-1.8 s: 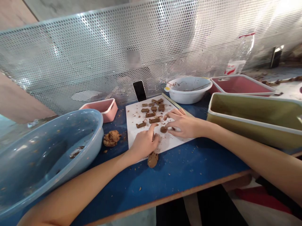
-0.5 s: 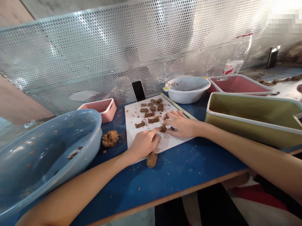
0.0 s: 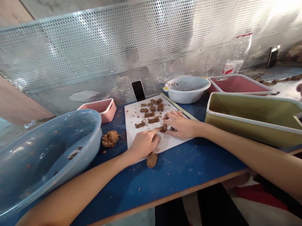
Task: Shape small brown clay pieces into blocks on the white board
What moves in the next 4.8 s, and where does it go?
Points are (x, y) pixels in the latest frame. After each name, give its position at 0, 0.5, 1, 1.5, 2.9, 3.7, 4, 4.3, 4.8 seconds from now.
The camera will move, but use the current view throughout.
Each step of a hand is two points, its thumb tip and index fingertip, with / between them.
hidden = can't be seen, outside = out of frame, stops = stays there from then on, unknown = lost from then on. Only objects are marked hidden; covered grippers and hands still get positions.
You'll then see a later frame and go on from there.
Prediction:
left hand: (155, 136)/(161, 130) (156, 136)/(161, 130) (156, 136)/(161, 130) (156, 136)/(161, 130) (155, 135)/(156, 126) stops
right hand: (166, 131)/(166, 129) (165, 132)/(164, 130) (166, 131)/(165, 130) (166, 125)/(168, 124) (168, 124)/(165, 123) (169, 119)/(168, 119) (166, 128)/(163, 125) (165, 130)/(161, 129) (163, 131)/(162, 127)

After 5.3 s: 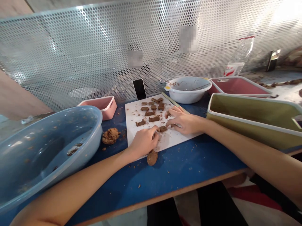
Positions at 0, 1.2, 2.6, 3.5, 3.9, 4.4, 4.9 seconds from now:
right hand: (171, 126)/(168, 129) (169, 124)/(169, 124) (165, 129)/(164, 128) (165, 128)/(165, 129) (165, 131)/(162, 127) (166, 128)/(164, 127) (167, 127)/(167, 127)

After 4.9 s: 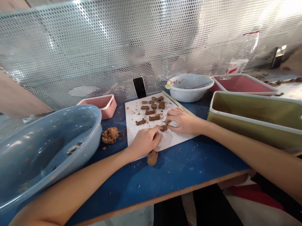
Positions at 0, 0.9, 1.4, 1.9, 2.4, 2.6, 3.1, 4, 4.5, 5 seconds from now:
left hand: (157, 134)/(163, 130) (155, 132)/(159, 128) stops
right hand: (167, 126)/(168, 126) (174, 128)/(166, 133) (174, 129)/(163, 132) (173, 127)/(164, 131) (173, 124)/(163, 127) (172, 128)/(162, 130) (171, 127)/(162, 128) (174, 129)/(166, 132) (174, 127)/(165, 132) (172, 126)/(164, 128)

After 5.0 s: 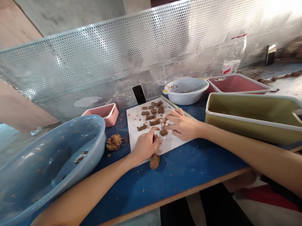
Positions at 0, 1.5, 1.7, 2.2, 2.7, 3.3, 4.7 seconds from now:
right hand: (172, 129)/(165, 132) (166, 132)/(167, 130) (171, 129)/(169, 131) (174, 132)/(172, 133) (173, 129)/(172, 133) (173, 129)/(171, 132) (176, 130)/(169, 136)

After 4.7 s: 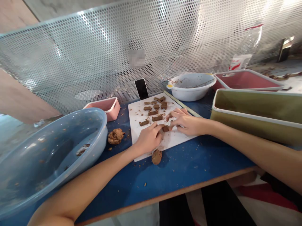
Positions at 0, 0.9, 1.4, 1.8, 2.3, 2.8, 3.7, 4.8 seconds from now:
left hand: (159, 132)/(165, 128) (161, 132)/(164, 126) (161, 132)/(165, 126) (161, 133)/(165, 126) (161, 133)/(164, 128) (159, 133)/(164, 126) (159, 132)/(161, 121) (157, 131)/(158, 130)
right hand: (179, 126)/(171, 132) (177, 123)/(168, 125) unknown

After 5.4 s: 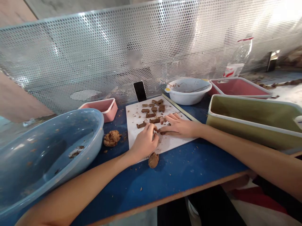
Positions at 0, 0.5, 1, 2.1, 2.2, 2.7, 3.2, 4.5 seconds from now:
left hand: (154, 135)/(156, 132) (154, 134)/(157, 131) (156, 135)/(161, 135) (157, 135)/(161, 135) (156, 135)/(161, 135) (158, 135)/(162, 136) (155, 135)/(159, 135) (155, 135)/(159, 135)
right hand: (165, 134)/(159, 133) (167, 135)/(161, 129) (171, 131)/(169, 130) (171, 133)/(173, 132) (171, 133)/(173, 132) (172, 134)/(174, 133) (172, 134)/(166, 134) (171, 134)/(167, 135)

